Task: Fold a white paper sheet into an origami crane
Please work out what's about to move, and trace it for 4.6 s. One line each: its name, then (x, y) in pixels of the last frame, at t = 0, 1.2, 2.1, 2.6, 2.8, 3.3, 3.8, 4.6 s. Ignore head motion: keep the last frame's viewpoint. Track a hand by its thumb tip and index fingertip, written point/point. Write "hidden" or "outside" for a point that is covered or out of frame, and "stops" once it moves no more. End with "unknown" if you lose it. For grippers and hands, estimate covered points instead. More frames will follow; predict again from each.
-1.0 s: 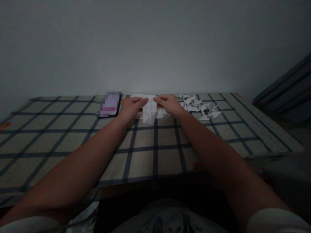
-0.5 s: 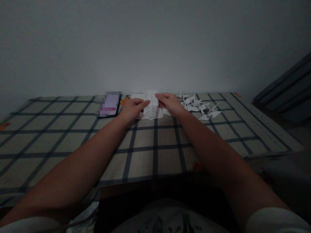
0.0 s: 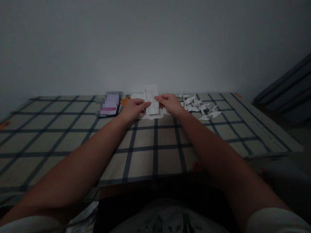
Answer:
left hand: (151, 104)/(147, 110) (146, 97)/(144, 104) (150, 101)/(149, 102) (150, 101)/(147, 104) (151, 102)/(146, 106) (150, 102)/(146, 106) (146, 102)/(149, 99) (150, 100)/(148, 100)

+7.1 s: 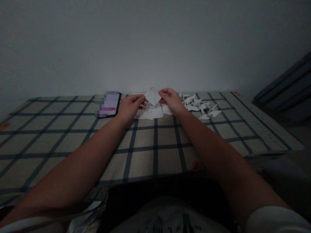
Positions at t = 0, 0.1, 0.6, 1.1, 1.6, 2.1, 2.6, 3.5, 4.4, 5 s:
white printed paper sheet: (153, 97) (153, 97) (153, 97) (148, 100) (151, 100) (151, 102) (151, 101) (153, 104) (153, 104) (149, 100)
left hand: (146, 98)/(147, 98) (145, 97)/(147, 98) (149, 101)/(148, 96) (145, 98)/(145, 100) (148, 100)/(147, 103) (149, 101)/(147, 102) (149, 101)/(147, 102) (151, 103)/(149, 105) (151, 104)/(149, 106) (147, 99)/(145, 101)
right hand: (158, 92)/(160, 93) (157, 92)/(159, 93) (158, 92)/(160, 93) (155, 93)/(153, 94) (154, 97)/(157, 101) (153, 99)/(157, 105) (153, 99)/(157, 105) (152, 97)/(159, 102) (159, 93)/(160, 97) (152, 101)/(155, 102)

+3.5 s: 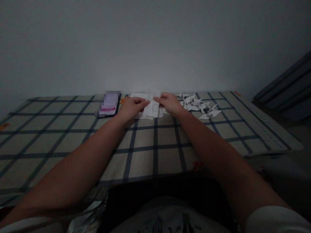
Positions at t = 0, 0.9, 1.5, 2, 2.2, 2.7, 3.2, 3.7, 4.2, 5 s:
white printed paper sheet: (153, 104) (153, 104) (149, 99) (148, 99) (148, 98) (146, 95) (147, 99) (151, 100) (150, 98) (148, 97)
left hand: (151, 102)/(148, 105) (151, 104)/(148, 106) (147, 99)/(145, 100) (145, 97)/(144, 99) (145, 97)/(143, 99) (143, 95)/(141, 99) (144, 97)/(142, 99) (148, 100)/(146, 102) (150, 100)/(147, 101) (148, 100)/(147, 97)
right hand: (152, 97)/(159, 102) (159, 92)/(160, 97) (152, 101)/(154, 102) (152, 102)/(153, 102) (152, 102)/(152, 102) (153, 105)/(151, 104) (152, 102)/(151, 102) (154, 98)/(154, 102) (148, 103)/(151, 99) (150, 100)/(151, 96)

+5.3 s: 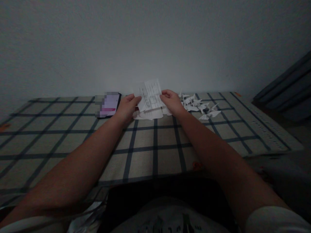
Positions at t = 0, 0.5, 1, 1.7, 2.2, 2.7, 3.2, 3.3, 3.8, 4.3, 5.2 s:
left hand: (142, 98)/(143, 98) (139, 97)/(139, 89) (141, 101)/(144, 97) (143, 96)/(134, 85) (148, 99)/(146, 99) (147, 98)/(146, 99) (152, 106)/(151, 104) (152, 107)/(151, 104) (150, 103)/(148, 102) (151, 105)/(149, 100) (151, 108)/(146, 99)
right hand: (159, 96)/(158, 94) (157, 101)/(152, 97) (155, 93)/(156, 97) (154, 94)/(159, 92) (153, 95)/(157, 97) (152, 95)/(155, 98) (151, 97)/(156, 100) (152, 97)/(155, 99) (150, 100)/(150, 98) (151, 101)/(153, 104) (151, 106)/(149, 99)

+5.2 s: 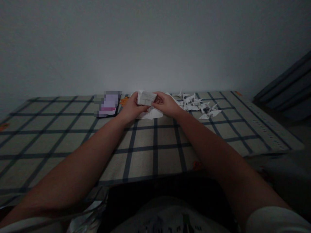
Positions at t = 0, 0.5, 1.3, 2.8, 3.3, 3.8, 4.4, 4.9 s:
white printed paper sheet: (146, 98) (148, 100) (147, 102) (152, 108) (148, 103) (147, 102) (147, 100) (148, 104)
left hand: (151, 108)/(146, 98) (152, 107)/(149, 97) (153, 105)/(150, 103) (153, 106)/(152, 106) (152, 106)/(148, 106) (152, 104)/(149, 103) (152, 101)/(149, 99) (150, 103)/(145, 106)
right hand: (151, 105)/(149, 98) (154, 105)/(154, 104) (150, 100)/(151, 98) (151, 101)/(151, 102) (150, 99)/(151, 100) (151, 100)/(153, 104) stops

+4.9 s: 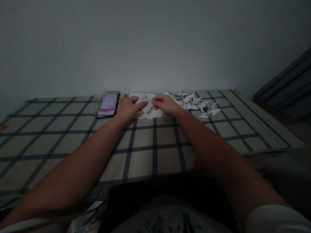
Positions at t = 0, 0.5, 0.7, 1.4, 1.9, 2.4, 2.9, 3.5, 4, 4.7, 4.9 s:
left hand: (149, 103)/(144, 105) (150, 102)/(145, 108) (149, 101)/(147, 102) (149, 102)/(147, 100) (147, 101)/(146, 100) (147, 101)/(146, 101) (147, 100)/(147, 100) (149, 102)/(147, 102) (146, 100)/(145, 98) (146, 99)/(144, 101) (144, 97)/(142, 99)
right hand: (151, 102)/(151, 105) (151, 99)/(154, 103) (150, 100)/(153, 104) (150, 98)/(153, 98) (150, 100)/(151, 100) (149, 100)/(150, 100) (149, 99)/(149, 98) (149, 100)/(149, 99) (148, 99)/(148, 97) (147, 102)/(149, 104) (147, 104)/(150, 106)

